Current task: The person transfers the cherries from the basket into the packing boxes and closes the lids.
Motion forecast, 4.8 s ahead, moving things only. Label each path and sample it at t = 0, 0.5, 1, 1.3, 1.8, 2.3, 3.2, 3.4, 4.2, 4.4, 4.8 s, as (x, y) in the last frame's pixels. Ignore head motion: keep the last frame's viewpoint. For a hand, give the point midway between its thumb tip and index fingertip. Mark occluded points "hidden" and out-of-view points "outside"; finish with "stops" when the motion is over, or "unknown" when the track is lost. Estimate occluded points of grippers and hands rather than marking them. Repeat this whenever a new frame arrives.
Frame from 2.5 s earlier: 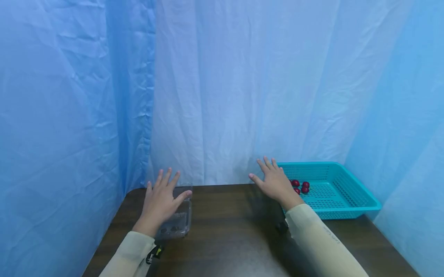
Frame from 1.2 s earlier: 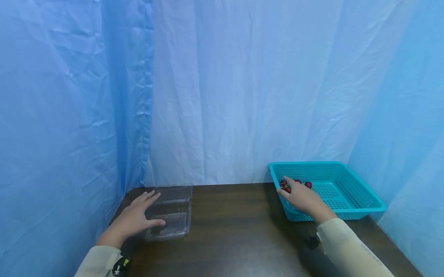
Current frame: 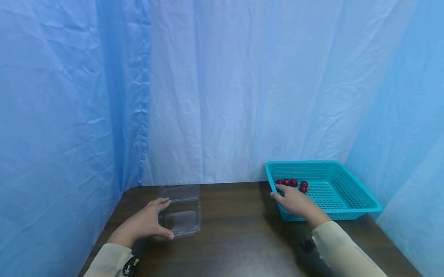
clear plastic clamshell box: (180, 211) (198, 209) (210, 207) (211, 207) (212, 207) (216, 206) stops
left hand: (172, 217) (188, 215) (201, 212) (203, 211) (204, 212) (208, 211) stops
right hand: (270, 189) (270, 191) (269, 193) (268, 193) (274, 190) (289, 172) (299, 177) (299, 181) (298, 186) (298, 186) (303, 184)

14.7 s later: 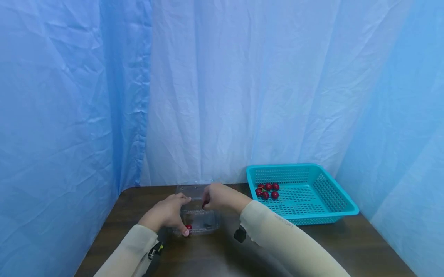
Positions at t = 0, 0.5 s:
red cherry: (205, 205) (196, 219)
right hand: (202, 208) (194, 220)

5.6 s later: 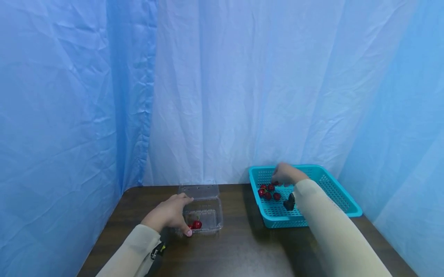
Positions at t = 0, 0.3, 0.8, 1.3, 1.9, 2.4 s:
red cherry: (275, 182) (267, 179) (248, 179) (223, 190) (204, 212) (197, 222)
right hand: (271, 182) (266, 177) (243, 177) (220, 192) (202, 214) (198, 225)

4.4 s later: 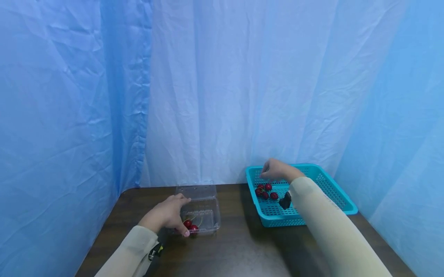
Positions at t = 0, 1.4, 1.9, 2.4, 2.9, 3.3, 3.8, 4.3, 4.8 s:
red cherry: (274, 196) (274, 196) (274, 196) (275, 195) (277, 193) (276, 186) (263, 177) (237, 178) (214, 196)
right hand: (258, 178) (272, 195) (271, 196) (270, 195) (276, 190) (272, 186) (261, 180) (234, 181) (209, 199)

